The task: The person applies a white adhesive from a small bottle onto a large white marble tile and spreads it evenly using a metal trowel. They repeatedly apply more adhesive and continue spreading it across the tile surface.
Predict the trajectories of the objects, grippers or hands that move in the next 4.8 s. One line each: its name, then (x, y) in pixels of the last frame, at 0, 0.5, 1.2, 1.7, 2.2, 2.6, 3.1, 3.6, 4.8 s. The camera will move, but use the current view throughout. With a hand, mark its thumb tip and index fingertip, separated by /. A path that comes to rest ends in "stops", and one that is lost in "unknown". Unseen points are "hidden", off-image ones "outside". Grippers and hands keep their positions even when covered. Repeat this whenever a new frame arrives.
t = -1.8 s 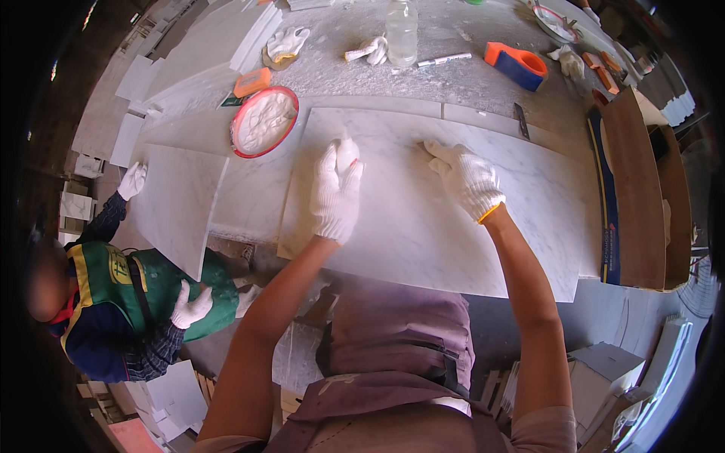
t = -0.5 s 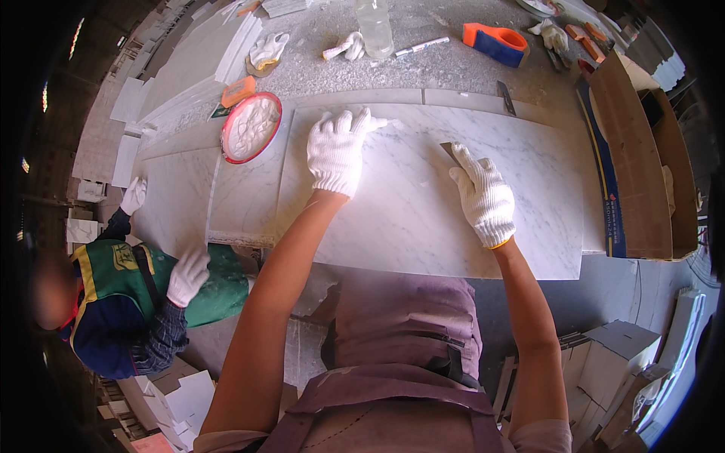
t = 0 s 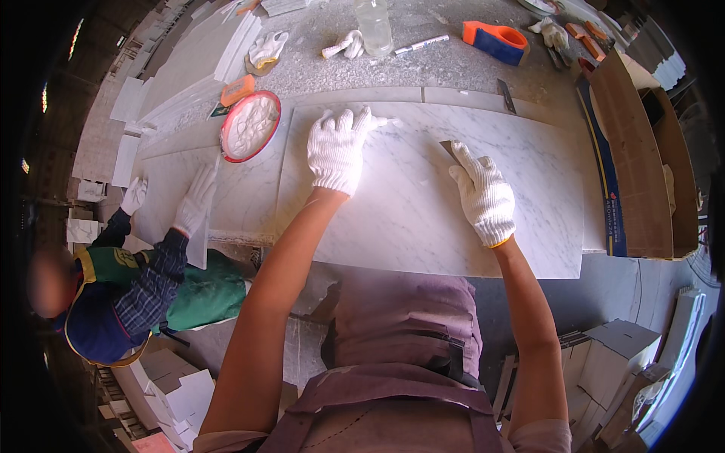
small white adhesive bottle: (370, 122) (369, 123) (249, 176) (247, 176) stops
flat metal scraper blade: (450, 149) (452, 150) (494, 199) (511, 193) (505, 252) (441, 285) (479, 240) (474, 210) (427, 160)
left hand: (357, 131)/(363, 109) (356, 131)/(359, 112) (260, 177)/(251, 174) (259, 183)/(235, 176) (352, 218)/(334, 193) (427, 174)/(417, 139) (412, 181)/(412, 153) (414, 192)/(409, 158) (450, 272)/(454, 243)
right hand: (457, 172)/(458, 146) (459, 171)/(460, 146) (494, 217)/(498, 192) (511, 216)/(529, 190) (511, 260)/(498, 260) (455, 283)/(453, 272) (484, 266)/(480, 253) (482, 244)/(484, 214) (449, 179)/(442, 155)

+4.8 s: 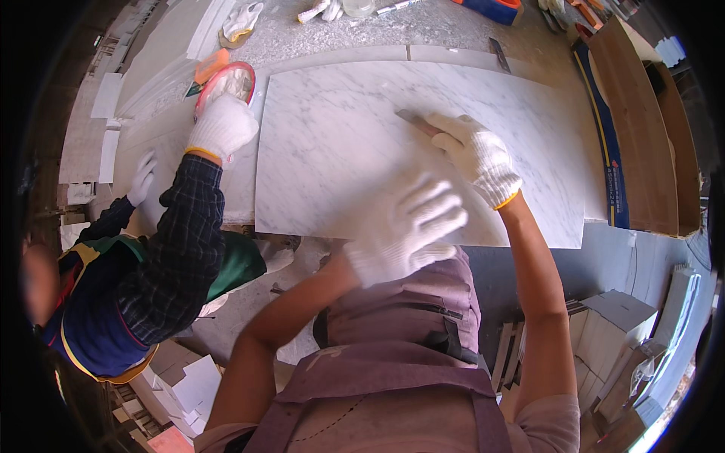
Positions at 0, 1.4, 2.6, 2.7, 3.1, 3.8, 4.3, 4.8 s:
flat metal scraper blade: (416, 121) (399, 127) (405, 133) (403, 132) (391, 129) (394, 133) (391, 121) (395, 176)
left hand: (445, 242)/(449, 210) (342, 204)/(338, 184) (355, 203)/(342, 184) (354, 204)/(344, 187) (347, 201)/(338, 183) (346, 201)/(338, 182) (344, 202)/(341, 182) (348, 173)/(340, 147)
right hand: (440, 141)/(432, 115) (422, 155)/(402, 123) (428, 148)/(401, 124) (422, 149)/(393, 123) (417, 149)/(389, 124) (411, 158)/(392, 127) (406, 161)/(389, 127) (424, 176)/(400, 144)

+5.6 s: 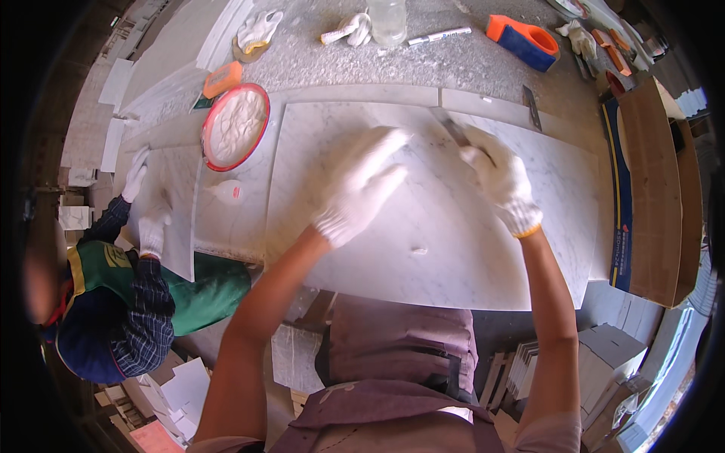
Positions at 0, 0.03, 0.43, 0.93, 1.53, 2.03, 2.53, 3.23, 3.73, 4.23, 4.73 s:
flat metal scraper blade: (451, 127) (439, 122) (400, 114) (399, 115) (391, 143) (396, 117) (399, 115) (418, 144) (458, 160) (484, 178) (472, 240)
left hand: (392, 170)/(392, 136) (380, 173)/(379, 139) (331, 251)/(330, 230) (335, 251)/(330, 229) (334, 252)/(332, 230) (338, 254)/(334, 232) (345, 250)/(336, 232) (346, 251)/(330, 229) (345, 249)/(328, 227) (342, 247)/(332, 228) (374, 258)/(388, 253)
right hand: (468, 152)/(466, 134) (458, 143)/(457, 121) (424, 143)/(404, 106) (422, 135)/(404, 112) (413, 174)/(397, 137) (409, 142)/(393, 119) (413, 117)/(394, 109) (447, 151)/(428, 131) (469, 175)/(455, 152) (495, 211)/(495, 180) (391, 289)/(379, 253)

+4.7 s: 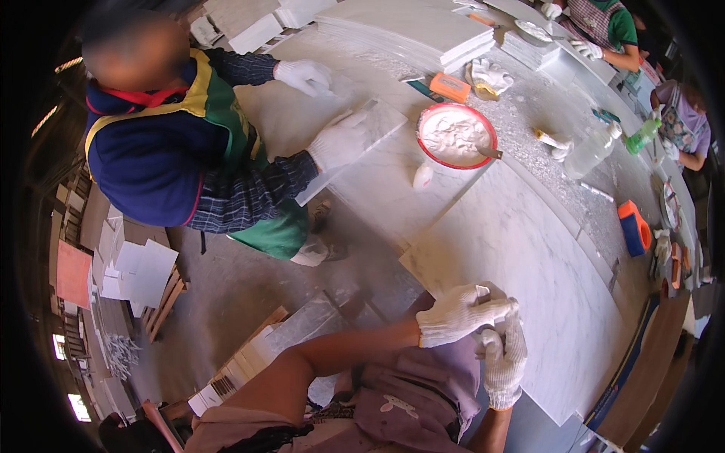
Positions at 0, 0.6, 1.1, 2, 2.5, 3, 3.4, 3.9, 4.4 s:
flat metal scraper blade: (538, 335) (494, 377) (572, 411) (574, 375) (574, 372) (569, 370) (531, 327) (515, 328) (484, 281)
left hand: (508, 306)/(505, 309) (503, 311)/(518, 292) (521, 409)/(539, 390) (515, 372)/(535, 361) (537, 216)/(535, 200) (456, 358)/(472, 345) (461, 360)/(462, 355) (490, 352)/(496, 335) (474, 303)/(479, 297)
right hand: (493, 334)/(503, 306) (501, 394)/(497, 385) (564, 414)/(556, 405) (559, 386)/(563, 380) (560, 384)/(564, 378) (556, 381)/(559, 373) (519, 352)/(531, 333) (501, 354)/(520, 332) (525, 332)/(526, 308)

